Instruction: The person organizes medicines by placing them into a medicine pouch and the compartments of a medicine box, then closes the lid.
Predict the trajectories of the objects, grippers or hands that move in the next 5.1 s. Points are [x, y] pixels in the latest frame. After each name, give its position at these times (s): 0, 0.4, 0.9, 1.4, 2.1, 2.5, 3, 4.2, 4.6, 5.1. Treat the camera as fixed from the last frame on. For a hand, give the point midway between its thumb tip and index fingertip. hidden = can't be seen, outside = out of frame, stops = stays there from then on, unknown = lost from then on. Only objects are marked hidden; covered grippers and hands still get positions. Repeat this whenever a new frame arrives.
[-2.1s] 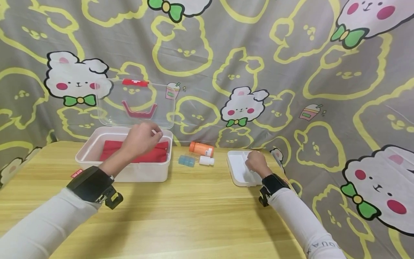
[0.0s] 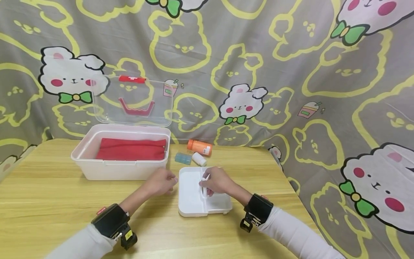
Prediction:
white compartment tray: [204, 192] [195, 193] [189, 194] stops
orange medicine bottle: [200, 147] [200, 147] [200, 147] [200, 147] [197, 146] [197, 146] [200, 147] [210, 154] [211, 154] [208, 151]
left hand: [175, 184] [168, 184] [165, 185] stops
right hand: [201, 183] [192, 185] [186, 185] [186, 185] [205, 145] [205, 147] [204, 152] [211, 153] [212, 153] [209, 151]

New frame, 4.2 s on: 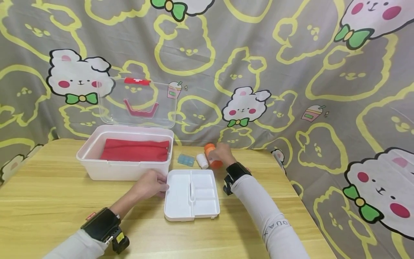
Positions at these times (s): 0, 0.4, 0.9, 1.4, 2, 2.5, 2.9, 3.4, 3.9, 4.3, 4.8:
orange medicine bottle: [213, 155] [214, 156] [211, 153] [195, 163] [183, 180] [179, 185] [178, 187] stops
right hand: [214, 155] [215, 155] [212, 153] [197, 163] [183, 180] [177, 186] [176, 188] [175, 189] [178, 185] [184, 173] [193, 159]

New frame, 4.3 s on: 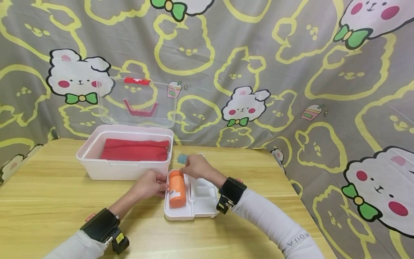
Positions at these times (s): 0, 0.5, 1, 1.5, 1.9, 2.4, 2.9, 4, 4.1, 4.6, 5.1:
blue blister pack: [183, 159] [183, 159] [183, 159] [183, 159] [183, 162] [184, 163] [188, 160] [201, 173] [201, 173] [201, 175] [201, 176]
right hand: [184, 173] [193, 159] [190, 157] [188, 161] [189, 163] [190, 163] [193, 160] [202, 173] [202, 174] [205, 176] [205, 177]

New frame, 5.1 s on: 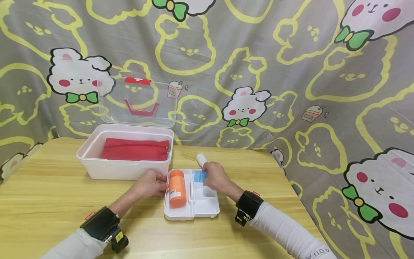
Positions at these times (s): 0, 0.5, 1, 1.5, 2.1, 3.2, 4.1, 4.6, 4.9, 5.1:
small white medicine bottle: [201, 160] [201, 160] [201, 159] [201, 159] [203, 157] [202, 181] [202, 191] stops
right hand: [205, 178] [204, 173] [203, 160] [203, 164] [205, 162] [203, 185] [203, 193] [204, 179] [200, 162] [196, 155]

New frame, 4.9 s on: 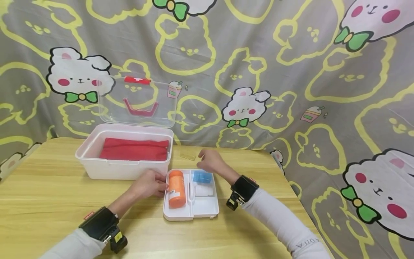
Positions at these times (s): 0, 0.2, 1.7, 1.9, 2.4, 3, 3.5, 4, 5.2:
yellow blister pack: [188, 155] [188, 155] [185, 158] [185, 158] [185, 157] [186, 155] [195, 172] [200, 189] [203, 204]
right hand: [199, 162] [196, 156] [190, 158] [190, 159] [192, 158] [193, 160] [200, 175] [207, 192] [207, 203]

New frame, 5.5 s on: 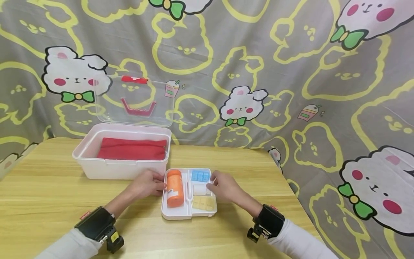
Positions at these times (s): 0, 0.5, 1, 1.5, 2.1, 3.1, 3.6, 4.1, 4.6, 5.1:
white compartment tray: [189, 194] [189, 194] [189, 194] [189, 194] [189, 194] [190, 194] [190, 193] [191, 194] [198, 188] [203, 166]
orange medicine bottle: [175, 189] [175, 189] [175, 189] [175, 189] [175, 189] [175, 189] [175, 189] [174, 192] [180, 190] [185, 168]
blue blister pack: [201, 176] [201, 176] [201, 176] [201, 176] [201, 176] [201, 176] [201, 176] [203, 177] [208, 171] [216, 150]
small white medicine bottle: [201, 189] [201, 189] [201, 189] [201, 189] [201, 189] [201, 189] [201, 189] [204, 190] [210, 184] [217, 161]
yellow blister pack: [203, 204] [203, 204] [203, 204] [203, 204] [203, 204] [203, 204] [203, 204] [204, 204] [211, 195] [217, 172]
left hand: [166, 187] [166, 186] [165, 187] [167, 181] [191, 183] [191, 189] [192, 190] [191, 190] [196, 183] [200, 160]
right hand: [209, 185] [212, 180] [212, 181] [212, 181] [212, 181] [212, 181] [212, 181] [213, 182] [220, 175] [228, 161]

